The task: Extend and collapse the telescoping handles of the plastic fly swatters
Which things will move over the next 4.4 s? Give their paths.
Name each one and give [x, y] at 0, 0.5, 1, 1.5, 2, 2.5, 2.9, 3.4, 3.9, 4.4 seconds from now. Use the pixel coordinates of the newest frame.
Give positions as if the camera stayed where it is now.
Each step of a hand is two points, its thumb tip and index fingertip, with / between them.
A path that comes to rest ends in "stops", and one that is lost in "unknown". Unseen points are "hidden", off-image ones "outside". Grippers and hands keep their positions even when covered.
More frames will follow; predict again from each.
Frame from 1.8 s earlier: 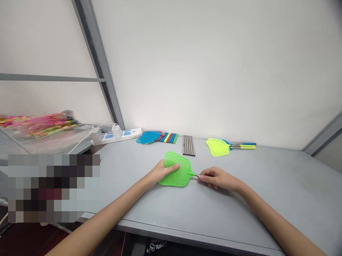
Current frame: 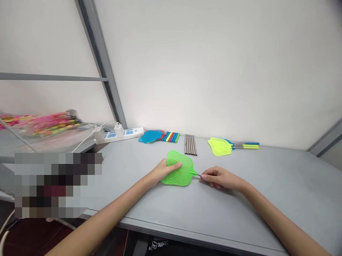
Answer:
green fly swatter with metal shaft: [185, 170] [186, 170] [227, 143] [234, 132] [231, 132] [230, 133] [230, 134] [227, 135] [227, 136] [228, 138]
green handle grip: [178, 137] [178, 137] [178, 137] [178, 137] [180, 138] [180, 140] [179, 140] [180, 147] [179, 147] [180, 141]
left hand: [183, 163]/[185, 165] [180, 157]/[183, 165] [177, 155]/[178, 152] [179, 143]/[177, 136] [180, 144]/[179, 142] [179, 145]/[179, 144] [179, 145]/[180, 144] [183, 149]/[182, 149] [182, 146]/[183, 147] [183, 145]/[183, 139]
right hand: [204, 177]/[202, 184] [206, 174]/[204, 183] [230, 148]/[228, 150] [230, 148]/[229, 148] [229, 149]/[226, 149] [230, 150]/[226, 149] [230, 150]/[226, 149] [228, 152]/[225, 151] [228, 153]/[225, 152] [225, 152]/[222, 152]

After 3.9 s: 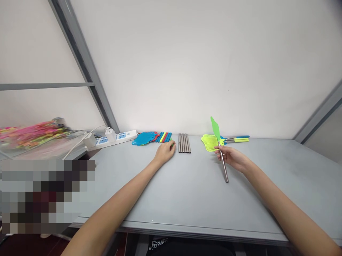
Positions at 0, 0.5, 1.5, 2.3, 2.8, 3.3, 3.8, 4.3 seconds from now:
green fly swatter with metal shaft: [216, 132] [218, 134] [234, 139] [242, 137] [238, 140] [236, 139] [236, 139] [233, 137]
green handle grip: [172, 147] [172, 141] [205, 160] [204, 161] [204, 163] [202, 155] stops
left hand: [175, 145]/[176, 146] [175, 145]/[175, 139] [202, 186]/[211, 174] [199, 183]/[209, 173] [198, 179]/[207, 172] [193, 170]/[198, 160] [194, 174]/[198, 157] [194, 177]/[201, 160]
right hand: [219, 148]/[216, 147] [216, 148]/[213, 148] [222, 143]/[221, 144] [227, 141]/[226, 142] [226, 141]/[226, 143] [226, 142]/[227, 143] [226, 141]/[226, 143] [224, 140]/[225, 144]

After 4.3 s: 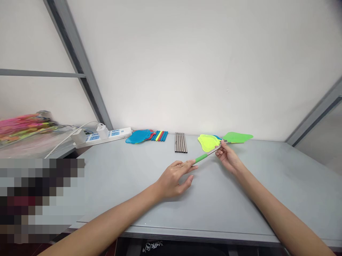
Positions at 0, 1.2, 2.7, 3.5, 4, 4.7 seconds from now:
green fly swatter with metal shaft: [231, 138] [230, 150] [236, 158] [232, 158] [228, 158] [227, 148]
green handle grip: [200, 159] [186, 157] [186, 165] [184, 166] [180, 167] [185, 160]
left hand: [191, 178]/[198, 162] [182, 159]/[184, 162] [187, 164]/[185, 171] [184, 164]/[183, 173] [181, 164]/[179, 174] [185, 156]/[180, 167]
right hand: [221, 141]/[222, 145] [209, 149]/[208, 153] [200, 157]/[204, 173] [196, 158]/[199, 175] [194, 159]/[196, 175] [196, 151]/[198, 164]

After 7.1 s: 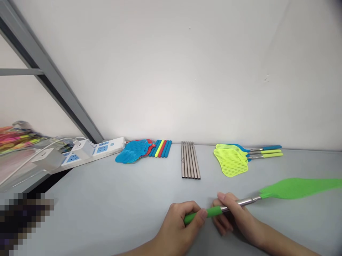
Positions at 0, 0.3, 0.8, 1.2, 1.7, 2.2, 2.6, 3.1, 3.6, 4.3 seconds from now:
green fly swatter with metal shaft: [279, 191] [275, 184] [268, 176] [263, 171] [258, 166] [254, 167] [251, 162] [252, 153] [254, 160] [286, 154]
green handle grip: [205, 214] [205, 213] [204, 212] [202, 210] [201, 208] [201, 207] [205, 206] [205, 216] [208, 221] [212, 205]
left hand: [205, 211]/[201, 228] [205, 211]/[203, 228] [207, 214]/[198, 225] [205, 212]/[198, 222] [203, 209]/[196, 220] [203, 208]/[197, 218] [207, 209]/[204, 224] [203, 212]/[199, 238] [207, 212]/[202, 242] [212, 203]/[209, 222]
right hand: [219, 191]/[231, 227] [218, 190]/[231, 223] [214, 189]/[229, 220] [221, 179]/[237, 206] [229, 170]/[240, 193] [236, 165]/[241, 186] [239, 159]/[239, 166] [241, 148]/[242, 175] [244, 158]/[243, 184] [269, 150]/[265, 181]

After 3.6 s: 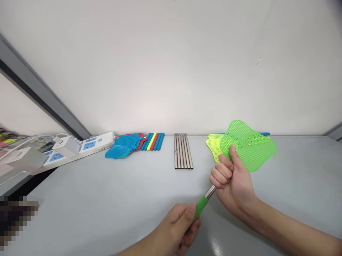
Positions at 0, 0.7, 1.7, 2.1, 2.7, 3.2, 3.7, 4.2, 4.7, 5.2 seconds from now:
green fly swatter with metal shaft: [243, 148] [273, 140] [258, 137] [292, 142] [259, 143] [282, 129] outside [280, 141] [271, 138] [247, 139]
green handle grip: [198, 209] [202, 194] [198, 225] [204, 190] [209, 224] [219, 228] [262, 240] [232, 210] [218, 196] [208, 217]
left hand: [197, 201]/[193, 229] [202, 192]/[199, 210] [213, 200]/[210, 228] [213, 190]/[201, 206] [223, 195]/[218, 224] [228, 205]/[242, 237] [261, 231]/outside [234, 202]/[231, 243] [223, 198]/[215, 219] [216, 183]/[222, 215]
right hand: [234, 147]/[232, 172] [257, 137]/[252, 167] [234, 139]/[242, 174] [243, 140]/[258, 173] [229, 147]/[246, 168] [251, 135]/[272, 167] [292, 132]/[325, 194] [244, 146]/[260, 177] [233, 146]/[246, 171] [218, 147]/[229, 166]

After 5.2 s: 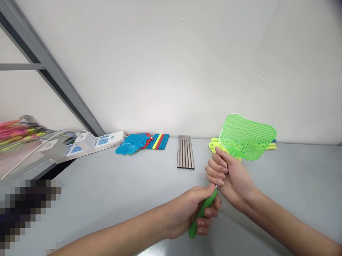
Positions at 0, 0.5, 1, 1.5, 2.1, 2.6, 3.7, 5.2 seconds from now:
green fly swatter with metal shaft: [243, 142] [227, 142] [229, 162] [247, 160] [262, 133] [289, 119] [271, 125] [264, 129]
green handle grip: [204, 210] [205, 214] [200, 210] [205, 188] [209, 178] [220, 165] [215, 171] [212, 185]
left hand: [213, 181]/[217, 209] [213, 186]/[217, 208] [211, 191]/[209, 206] [210, 192]/[204, 203] [213, 177]/[206, 192] [203, 174]/[204, 191] [202, 178]/[204, 190] [212, 189]/[209, 201]
right hand: [217, 147]/[226, 166] [216, 142]/[219, 156] [220, 159]/[224, 170] [237, 151]/[233, 168] [260, 126]/[246, 148] [280, 111]/[270, 135] [263, 119]/[257, 140] [253, 126]/[249, 152]

